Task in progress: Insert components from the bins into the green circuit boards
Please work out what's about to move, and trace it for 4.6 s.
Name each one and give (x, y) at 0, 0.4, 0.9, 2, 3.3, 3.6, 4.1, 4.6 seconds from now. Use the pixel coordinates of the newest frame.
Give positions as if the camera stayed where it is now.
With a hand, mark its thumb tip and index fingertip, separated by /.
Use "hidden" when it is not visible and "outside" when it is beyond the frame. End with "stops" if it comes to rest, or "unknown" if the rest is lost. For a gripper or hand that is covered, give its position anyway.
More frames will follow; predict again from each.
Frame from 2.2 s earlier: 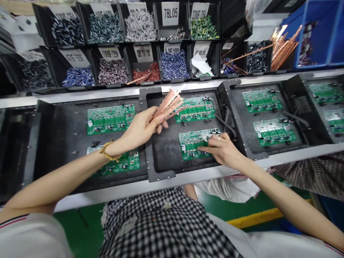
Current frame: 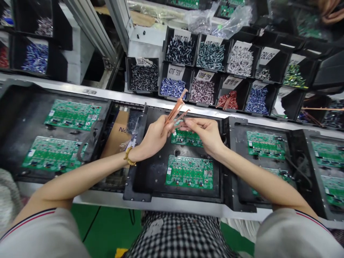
bundle of copper strips: (175, 111) (164, 91) (170, 118) (170, 120) (212, 117) (220, 108) (226, 100) (226, 100)
single copper strip: (182, 123) (200, 122) (186, 135) (191, 141) hidden hidden hidden hidden
single copper strip: hidden hidden hidden (173, 129) (227, 144) (249, 152) (209, 178) (185, 172)
left hand: (173, 124)/(171, 129) (171, 111)/(170, 114) (167, 126)/(167, 131) (165, 134)/(167, 139) (210, 131)/(210, 134) (234, 102)/(229, 102) (214, 87)/(211, 85) (205, 65)/(211, 70)
right hand: (185, 122)/(184, 123) (194, 127)/(187, 127) (192, 137)/(181, 137) (195, 164)/(186, 163) (227, 143)/(221, 145) (249, 152)/(238, 152) (226, 180)/(213, 176) (189, 180)/(180, 175)

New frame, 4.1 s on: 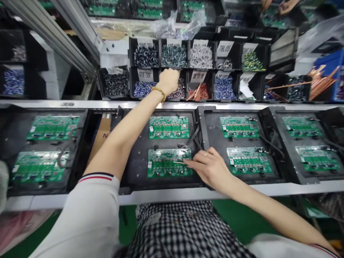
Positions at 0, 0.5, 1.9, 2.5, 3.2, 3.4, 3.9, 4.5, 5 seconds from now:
single copper strip: (180, 163) (164, 163) hidden hidden hidden hidden hidden hidden hidden
left hand: (181, 83)/(180, 81) (169, 65)/(177, 68) (178, 128)/(177, 142) (201, 133)/(206, 132) (216, 150)/(217, 156) (222, 149)/(219, 156) (212, 154)/(220, 157) (216, 155)/(223, 154) (212, 151)/(220, 157)
right hand: (194, 161)/(185, 160) (167, 169)/(160, 167) (177, 136)/(175, 137) (210, 149)/(207, 151) (223, 151)/(223, 151) (223, 154)/(222, 153) (227, 152)/(223, 152) (225, 151)/(222, 151) (224, 150)/(221, 150)

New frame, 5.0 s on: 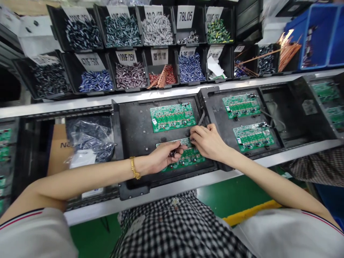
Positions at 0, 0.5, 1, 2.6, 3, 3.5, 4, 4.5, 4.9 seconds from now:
left hand: (180, 143)/(186, 149) (185, 130)/(185, 146) (179, 114)/(182, 118) (176, 106)/(177, 114) (178, 103)/(175, 116) (164, 63)/(166, 64) (193, 66)/(199, 68) (189, 57)/(193, 59) (184, 75)/(183, 82)
right hand: (194, 139)/(192, 139) (185, 139)/(184, 137) (186, 102)/(186, 106) (186, 102)/(184, 107) (176, 108)/(176, 113) (185, 105)/(184, 107) (184, 105)/(184, 106) (189, 95)/(187, 97) (196, 92)/(194, 94)

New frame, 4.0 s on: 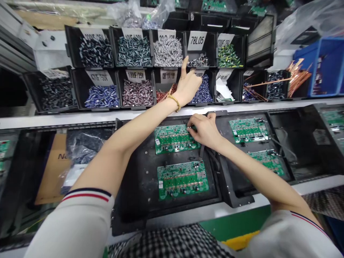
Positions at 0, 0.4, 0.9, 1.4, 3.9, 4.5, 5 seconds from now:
left hand: (202, 89)/(208, 91) (198, 80)/(202, 82) (193, 100)/(192, 108) (184, 122)/(186, 129) (115, 50)/(129, 51) (179, 152)/(182, 158) (179, 145)/(186, 148)
right hand: (190, 127)/(190, 128) (196, 121)/(195, 122) (205, 120)/(202, 121) (198, 124)/(195, 126) (201, 160)/(200, 163) (191, 155)/(191, 157) (196, 134)/(196, 134)

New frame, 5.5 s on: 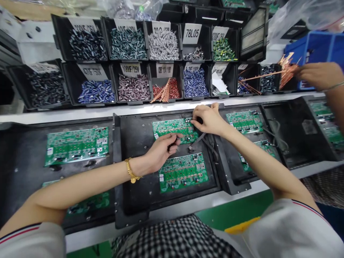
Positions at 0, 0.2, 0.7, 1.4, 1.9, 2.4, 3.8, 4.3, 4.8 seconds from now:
left hand: (178, 136)/(183, 138) (184, 130)/(187, 135) (171, 146)/(177, 149) (163, 153)/(168, 156) (190, 157)/(196, 164) (198, 160)/(200, 167) (164, 112)/(155, 123) unknown
right hand: (193, 121)/(196, 122) (193, 120)/(199, 123) (173, 136)/(175, 138) (161, 139)/(167, 139) (202, 158)/(200, 158) (211, 159)/(210, 158) (192, 167)/(191, 166) (173, 181)/(173, 181) (171, 183)/(172, 182)

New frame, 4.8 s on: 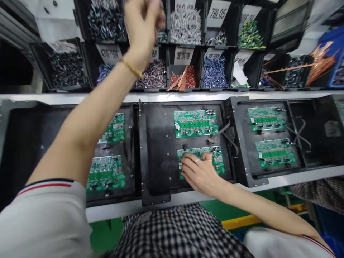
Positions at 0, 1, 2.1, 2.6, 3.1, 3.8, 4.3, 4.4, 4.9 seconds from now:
right hand: (184, 171)/(184, 171) (222, 113)/(220, 116) (219, 113)/(219, 116) (226, 113)/(224, 116) (233, 146)/(229, 147) (228, 150)/(226, 153) (234, 148)/(230, 146) (236, 148)/(231, 147) (229, 151)/(229, 155)

